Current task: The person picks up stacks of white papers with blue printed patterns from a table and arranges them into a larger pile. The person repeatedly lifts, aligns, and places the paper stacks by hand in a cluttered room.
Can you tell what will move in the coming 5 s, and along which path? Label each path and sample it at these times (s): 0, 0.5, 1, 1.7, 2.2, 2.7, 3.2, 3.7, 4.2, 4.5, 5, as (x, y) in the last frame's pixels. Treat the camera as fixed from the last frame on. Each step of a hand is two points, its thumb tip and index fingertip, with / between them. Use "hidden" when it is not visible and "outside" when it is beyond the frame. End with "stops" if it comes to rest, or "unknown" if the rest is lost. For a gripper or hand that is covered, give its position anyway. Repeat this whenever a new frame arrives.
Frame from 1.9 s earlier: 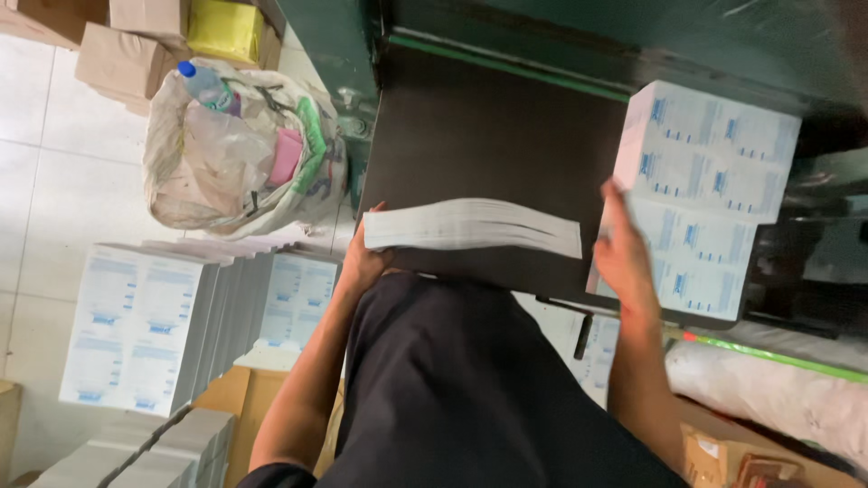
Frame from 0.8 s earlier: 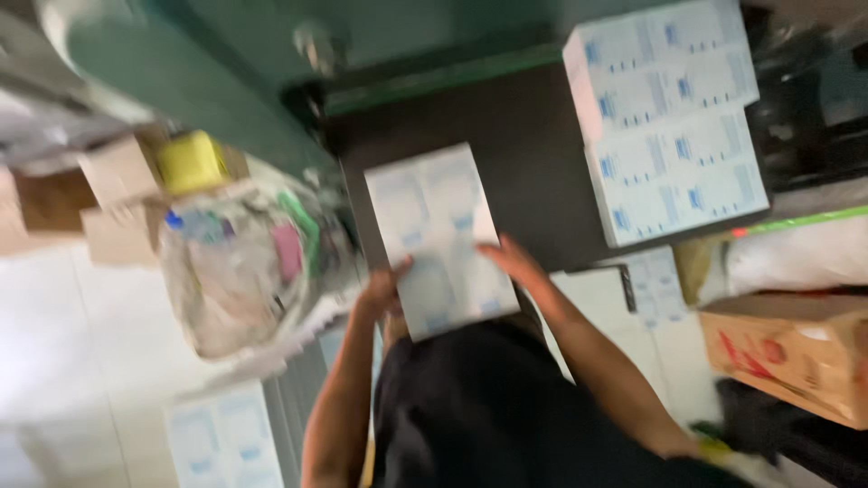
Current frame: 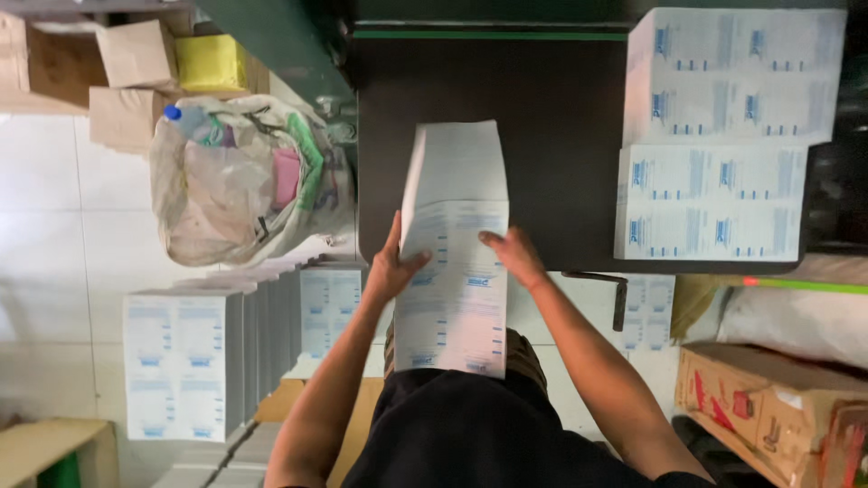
thick stack of blue-printed white forms: (454, 253) (456, 251) (485, 130) (453, 214) (464, 202) (468, 223) (459, 222) (460, 222) (453, 239) (446, 216) (436, 251)
left hand: (431, 261)/(401, 219) (433, 254)/(403, 221) (407, 265)/(358, 202) (404, 266)/(381, 214) (417, 249)/(377, 189) (422, 272)/(390, 209) (413, 275)/(400, 242) (410, 273)/(389, 226) (404, 289)/(361, 225) (401, 264)/(376, 226) (389, 289)/(354, 242)
right hand: (475, 242)/(491, 256) (476, 249)/(481, 253) (516, 260)/(526, 227) (508, 270)/(527, 221) (494, 243)/(513, 191) (489, 253)/(501, 232) (484, 267)/(507, 244) (495, 269)/(506, 265) (494, 268)/(511, 288) (501, 260)/(507, 267) (484, 279)/(494, 249)

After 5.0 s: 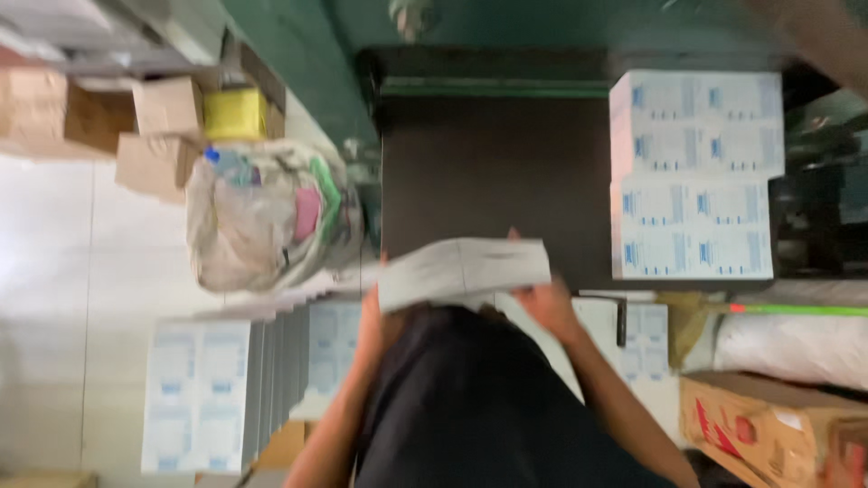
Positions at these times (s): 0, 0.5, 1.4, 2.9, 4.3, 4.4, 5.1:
thick stack of blue-printed white forms: (464, 270) (467, 262) (470, 269) (481, 236) (486, 236) (498, 253) (727, 240)
left hand: (423, 304)/(391, 263) (439, 304)/(403, 263) (419, 308)/(404, 258) (438, 258)/(406, 233) (418, 275)/(403, 244) (428, 282)/(419, 260) (685, 241)/(664, 245)
right hand: (508, 294)/(515, 268) (493, 303)/(506, 243) (484, 351)/(500, 193) (538, 246)/(552, 217) (565, 254)/(578, 241) (576, 270)/(581, 248) (817, 251)/(815, 245)

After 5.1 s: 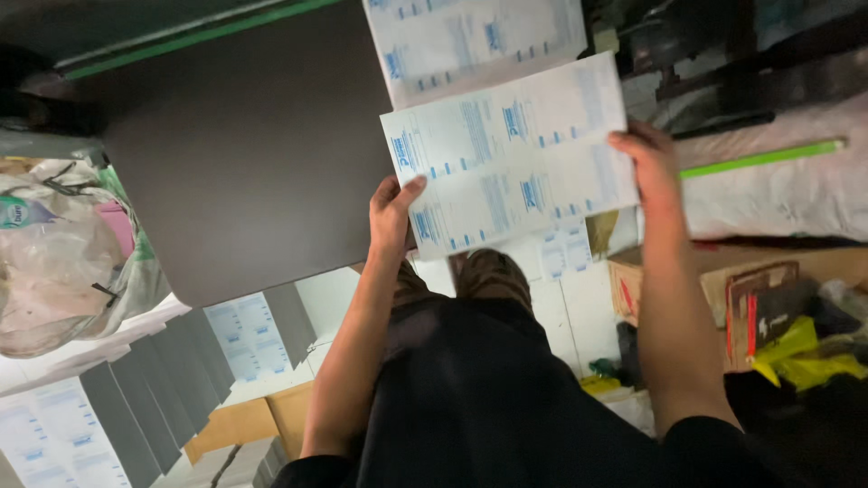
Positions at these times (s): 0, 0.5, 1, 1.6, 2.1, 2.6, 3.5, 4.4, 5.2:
thick stack of blue-printed white forms: (509, 156) (505, 137) (504, 144) (507, 144) (511, 148) (513, 142) (509, 160) (509, 160) (538, 157)
thin stack of blue-printed white forms: hidden hidden hidden hidden hidden hidden (473, 124) (248, 157) (246, 156)
left hand: (432, 186)/(424, 191) (421, 164)/(397, 166) (449, 167)/(424, 183) (446, 172)/(427, 179) (436, 168)/(390, 144) (489, 148)/(450, 102) (436, 174)/(369, 132) (218, 232)/(228, 245) (483, 239)/(459, 220)
right hand: (605, 144)/(612, 132) (586, 128)/(591, 126) (583, 126)/(598, 125) (597, 126)/(592, 146) (459, 152)/(475, 98) (547, 110)/(572, 53) (528, 141)/(518, 130) (484, 117)/(510, 59) (607, 164)/(615, 144)

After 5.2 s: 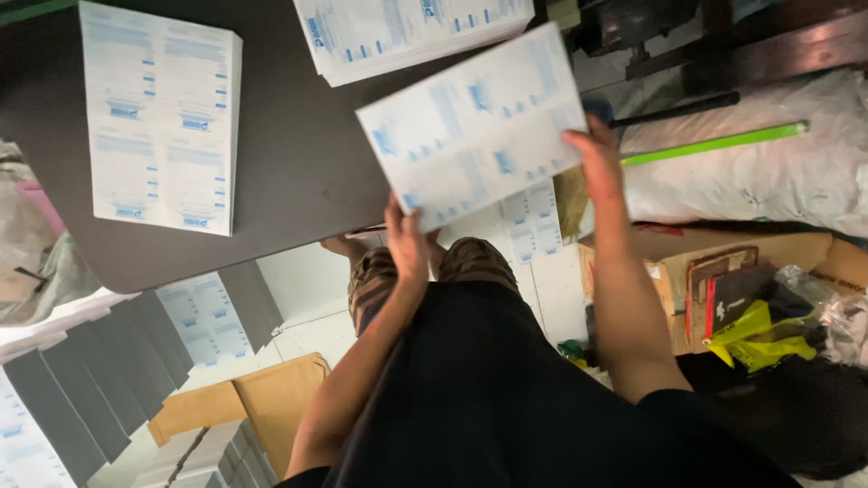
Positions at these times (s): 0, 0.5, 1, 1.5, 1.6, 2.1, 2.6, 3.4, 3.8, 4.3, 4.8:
thick stack of blue-printed white forms: (475, 129) (493, 140) (488, 188) (510, 137) (504, 145) (488, 146) (448, 189) (217, 396) (188, 353) (197, 350) (200, 333)
left hand: (423, 218)/(400, 197) (439, 216)/(410, 203) (416, 199)/(416, 206) (414, 212)/(384, 172) (406, 223)/(365, 158) (393, 219)/(344, 145) (359, 259)/(343, 231) (205, 454)/(220, 433) (210, 391)/(219, 386) (210, 381)/(214, 382) (223, 411)/(254, 417)
right hand: (556, 139)/(567, 117) (578, 155)/(585, 137) (577, 170)/(557, 172) (573, 182)/(607, 130) (554, 190)/(582, 140) (561, 168)/(575, 135) (570, 182)/(564, 140) (206, 355)/(208, 332) (159, 330)/(151, 318) (136, 340)/(146, 329) (197, 335)/(190, 310)

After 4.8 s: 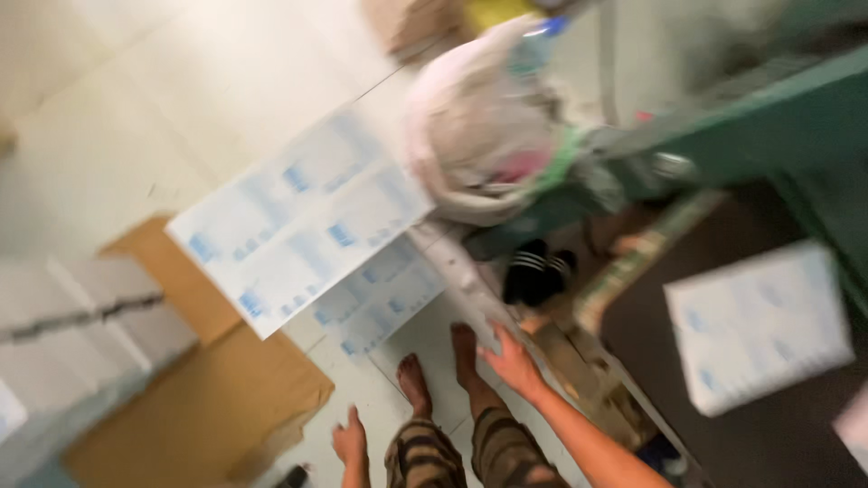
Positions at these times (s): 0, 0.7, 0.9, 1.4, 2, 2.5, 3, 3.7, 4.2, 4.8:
thin stack of blue-printed white forms: (759, 325) (759, 325) (759, 325) (759, 325) (759, 325) (771, 323) (710, 320) (672, 380) (710, 415) (837, 451)
left hand: (353, 399)/(335, 426) (372, 382)/(364, 400) (433, 387)/(419, 400) (434, 472)/(424, 465) outside/(655, 463) (756, 378)/(687, 366) (664, 373)/(640, 352) (615, 358)/(597, 317) (686, 347)/(658, 350) (793, 431)/(808, 387)
right hand: (482, 356)/(489, 327) outside outside outside outside outside outside outside/(712, 482) outside outside

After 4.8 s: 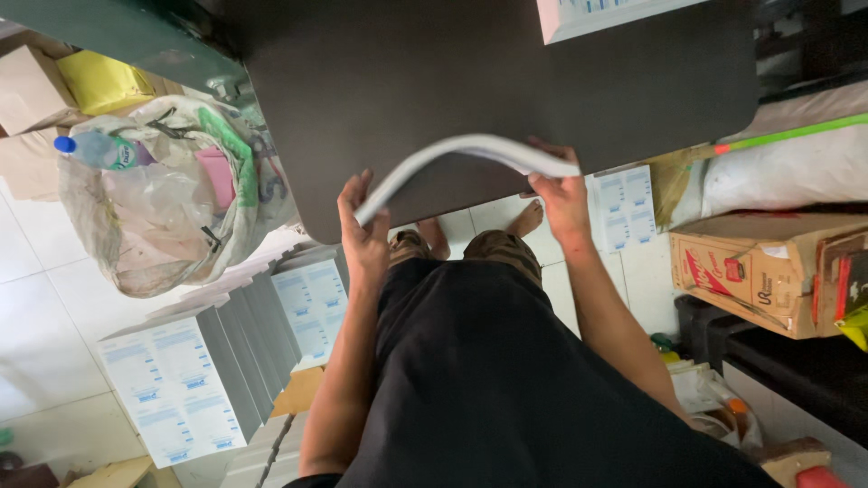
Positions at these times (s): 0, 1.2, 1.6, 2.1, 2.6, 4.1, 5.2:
thin stack of blue-printed white forms: (464, 146) (626, 115) (646, 85) (658, 76) stops
small batch of blue-printed white forms: (625, 209) (625, 209) (625, 209) (625, 209) (625, 209) (718, 287) (495, 200)
left hand: (386, 217)/(359, 187) (559, 139)/(549, 138) (575, 108)/(563, 107) (531, 89)/(522, 91) (595, 304)/(576, 294) (586, 302)/(580, 297) (426, 271)/(399, 232)
right hand: (530, 180)/(540, 156) (696, 104)/(704, 99) (721, 58)/(727, 56) (692, 324)/(697, 340) (632, 300)/(637, 309) (718, 303)/(720, 303) (580, 215)/(572, 179)

